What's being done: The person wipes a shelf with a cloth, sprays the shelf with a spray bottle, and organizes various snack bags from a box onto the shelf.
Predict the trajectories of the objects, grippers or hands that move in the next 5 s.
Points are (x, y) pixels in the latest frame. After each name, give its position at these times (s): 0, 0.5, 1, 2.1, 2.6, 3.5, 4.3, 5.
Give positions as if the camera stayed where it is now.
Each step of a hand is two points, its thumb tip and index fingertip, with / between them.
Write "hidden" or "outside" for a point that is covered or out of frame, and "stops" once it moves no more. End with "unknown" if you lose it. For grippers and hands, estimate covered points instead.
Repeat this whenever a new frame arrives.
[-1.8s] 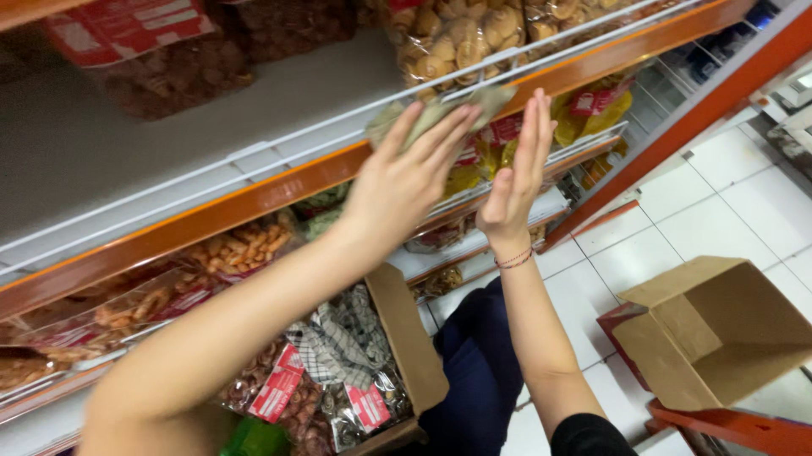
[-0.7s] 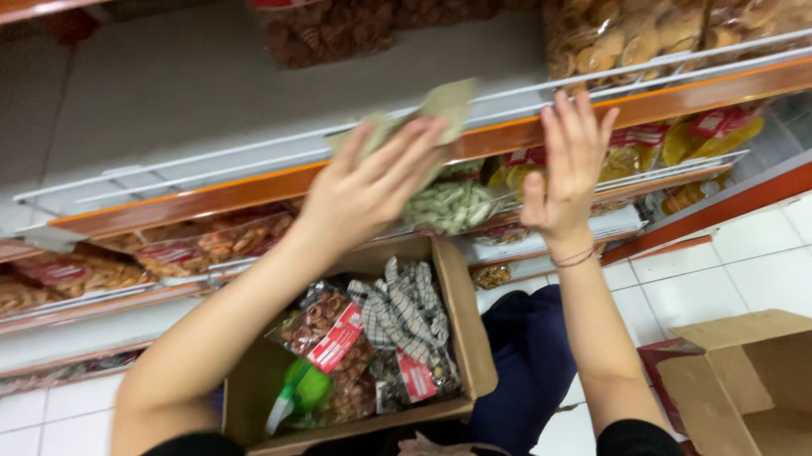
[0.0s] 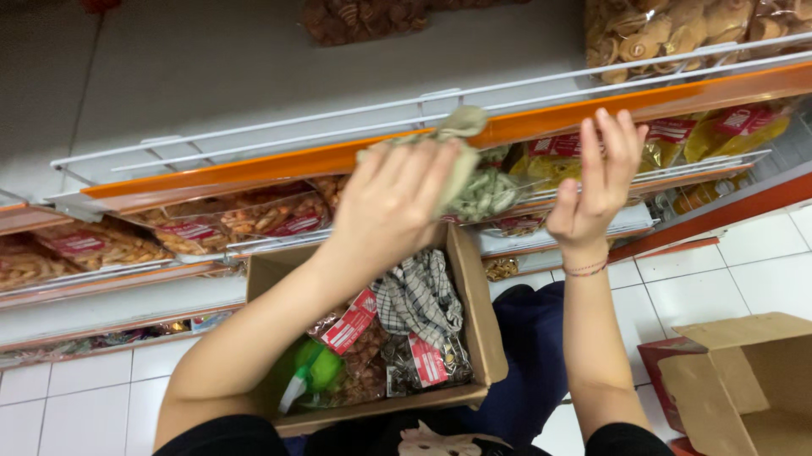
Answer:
pale green cloth: (438, 155) (382, 168) (171, 217) (147, 180) (147, 221) (299, 305) (299, 315) (299, 324)
black and white checkered cloth: (419, 298) (419, 298) (419, 298) (419, 298) (419, 298) (412, 299) (326, 333) (182, 168)
left hand: (431, 182)/(445, 136) (382, 196)/(389, 150) (175, 241)/(157, 205) (179, 237)/(156, 201) (170, 276)/(144, 246) (343, 359)/(348, 301) (309, 344)/(297, 291) (223, 204)/(221, 164)
right hand: (567, 177)/(585, 123) (419, 219)/(446, 147) (323, 235)/(336, 165) (224, 241)/(225, 167) (289, 281)/(282, 242) (404, 302)/(406, 286) (322, 285)/(328, 265) (336, 184)/(311, 141)

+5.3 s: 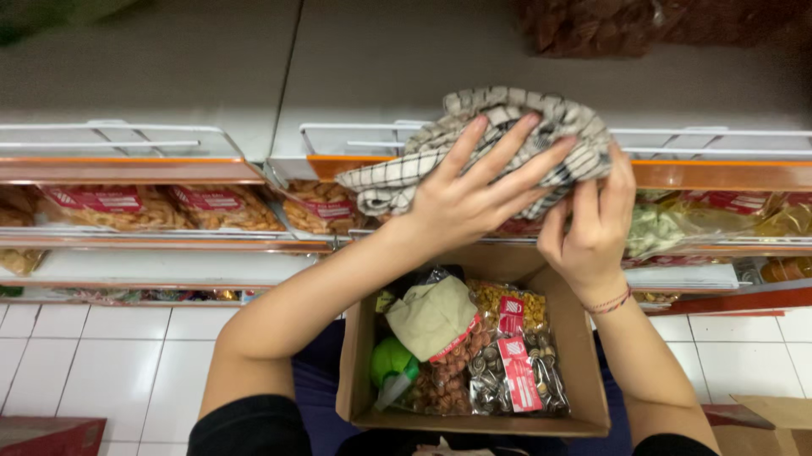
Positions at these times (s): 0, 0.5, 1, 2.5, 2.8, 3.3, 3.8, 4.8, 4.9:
black and white checkered cloth: (495, 152) (368, 187) (442, 198) (540, 152) (600, 153) (678, 165) (686, 161) (580, 149) (563, 151)
left hand: (537, 194)/(553, 153) (411, 204)/(433, 179) (519, 209)/(525, 179) (555, 203)/(579, 177) (608, 222)/(647, 184) (690, 226)/(736, 199) (703, 228)/(730, 203) (618, 208)/(644, 184) (601, 210)/(616, 192)
right hand: (566, 197)/(582, 151) (548, 213)/(541, 190) (575, 226)/(591, 189) (646, 237)/(684, 193) (734, 240)/(792, 189) (802, 250)/outside (768, 246)/outside (656, 230)/(715, 169) (635, 231)/(690, 170)

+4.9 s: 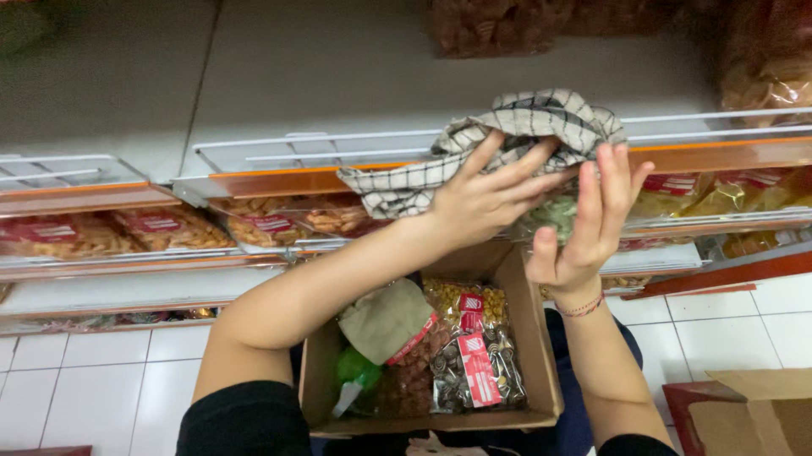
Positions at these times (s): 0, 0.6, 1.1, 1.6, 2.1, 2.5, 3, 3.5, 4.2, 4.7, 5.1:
pale green cloth: (386, 319) (386, 319) (386, 319) (386, 319) (386, 319) (386, 319) (384, 321) (357, 308) (318, 282) (360, 290) (344, 259)
black and white checkered cloth: (488, 148) (316, 162) (222, 161) (203, 174) (268, 237) (427, 288) (460, 314) (455, 303) stops
clear bag of brown spiral snacks with red label: (417, 341) (417, 341) (417, 341) (417, 341) (417, 341) (417, 341) (417, 341) (397, 334) (389, 346) (408, 322) (388, 327)
left hand: (533, 203)/(545, 184) (370, 218)/(385, 188) (273, 177)/(268, 147) (254, 190)/(257, 177) (266, 290)/(204, 246) (413, 332)/(412, 301) (378, 339)/(368, 283) (348, 320)/(345, 308) (296, 296)/(308, 269) (337, 311)/(328, 284) (348, 289)/(342, 259)
right hand: (548, 225)/(592, 159) (399, 235)/(414, 172) (340, 213)/(359, 147) (334, 211)/(354, 147) (314, 328)/(334, 250) (422, 319)/(450, 267) (466, 313)/(445, 304) (408, 328)/(409, 296) (384, 322)/(379, 308) (414, 299)/(416, 284) (416, 302)/(415, 291)

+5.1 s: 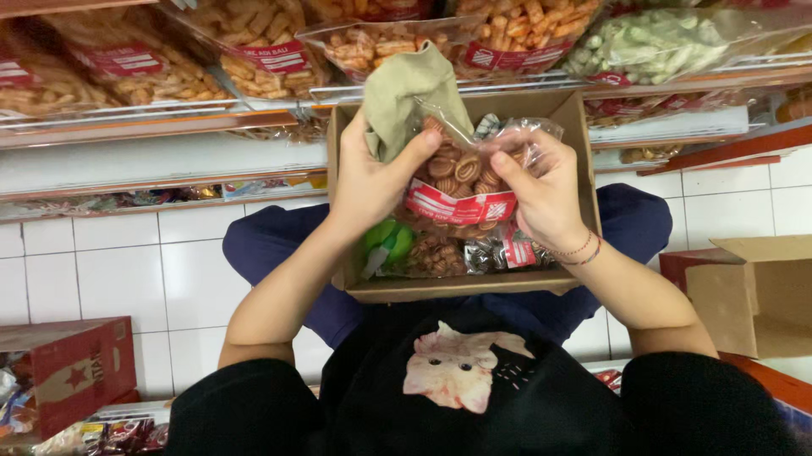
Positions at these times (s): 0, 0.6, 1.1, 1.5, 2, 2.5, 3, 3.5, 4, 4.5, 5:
pale green cloth: (412, 99) (385, 105) (509, 180) (519, 60) (575, 140) (447, 207) (480, 133) hidden (683, 58) (771, 129) (521, 147)
clear bag of brown spiral snacks with red label: (472, 184) (472, 185) (536, 143) (523, 169) (546, 141) (565, 122) (530, 129) (563, 140) (543, 178) (624, 139) (666, 192)
left hand: (424, 136)/(411, 97) (403, 121)/(405, 109) (499, 206)/(510, 158) (504, 123)/(511, 47) (524, 173)/(566, 127) (444, 234)/(454, 202) (477, 206)/(445, 140) (457, 220)/(492, 203) (523, 150)/(548, 83) (508, 237)/(535, 234) (452, 225)/(493, 177)
right hand: (499, 156)/(497, 143) (556, 166)/(510, 111) (582, 125)/(518, 82) (574, 127)/(513, 85) (621, 96)/(562, 40) (703, 76)/(678, 9) (603, 126)/(603, 50) (602, 130)/(574, 78) (559, 185)/(521, 145) (706, 139)/(625, 95) (810, 193)/(743, 154)

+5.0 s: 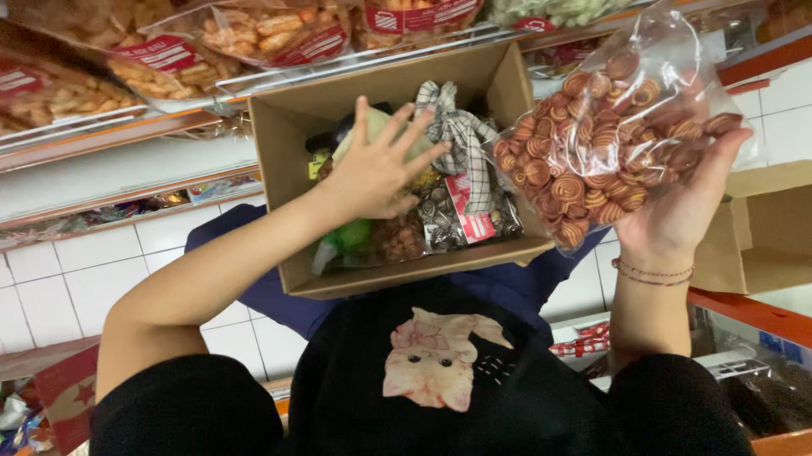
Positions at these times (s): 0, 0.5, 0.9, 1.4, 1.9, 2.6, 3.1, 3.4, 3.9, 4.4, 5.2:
pale green cloth: (378, 142) (359, 136) stops
black and white checkered cloth: (459, 139) (455, 123) (398, 81) (504, 157) (483, 183) (416, 94) (500, 194) (525, 98) (497, 31) (386, 150) (436, 145)
clear bag of brown spiral snacks with red label: (609, 146) (593, 139) (612, 108) (494, 81) (537, 52) (511, 100) (529, 98) (510, 180) (541, 167) (615, 109) (505, 107)
left hand: (405, 203)/(440, 145) (439, 144)/(489, 114) (343, 107)/(338, 43) (498, 216)/(525, 175) (465, 213)/(472, 213) (466, 209)/(413, 135) (474, 230)/(502, 215) (480, 170)/(485, 136) (474, 85)/(486, 38) (471, 188)/(480, 127) (454, 146)/(472, 71)
right hand: (774, 123)/(699, 86) (727, 122)/(655, 77) (781, 81)/(683, 44) (581, 91)/(490, 48) (720, 35)/outside (573, 86)/(575, 30) (613, 127)/(533, 39) (560, 170)/(505, 84) (631, 152)/(556, 126) (738, 131)/(679, 65) (553, 174)/(582, 42)

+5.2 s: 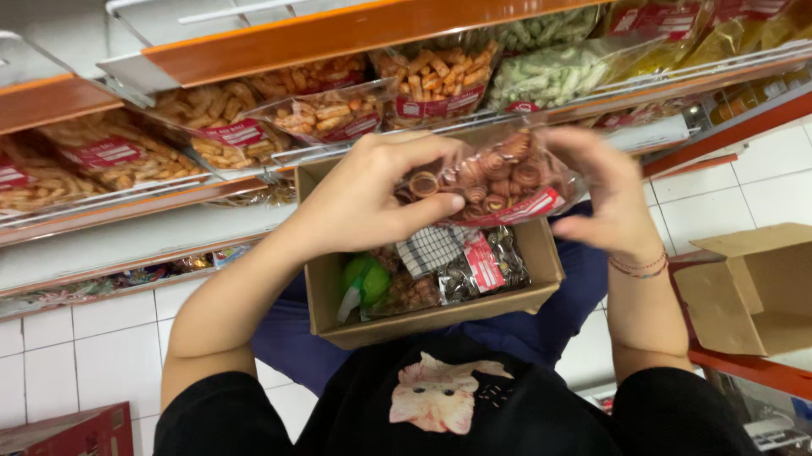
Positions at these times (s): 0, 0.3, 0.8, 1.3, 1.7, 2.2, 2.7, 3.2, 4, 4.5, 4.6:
clear bag of brown spiral snacks with red label: (492, 180) (489, 201) (523, 80) outside outside outside outside outside outside outside outside
left hand: (458, 203)/(467, 156) (466, 211)/(486, 145) (440, 158)/(417, 85) (419, 16)/outside outside outside outside outside outside outside outside
right hand: (535, 228)/(544, 138) (490, 249)/(487, 174) (531, 176)/(565, 60) (573, 33)/outside outside outside outside outside outside outside outside

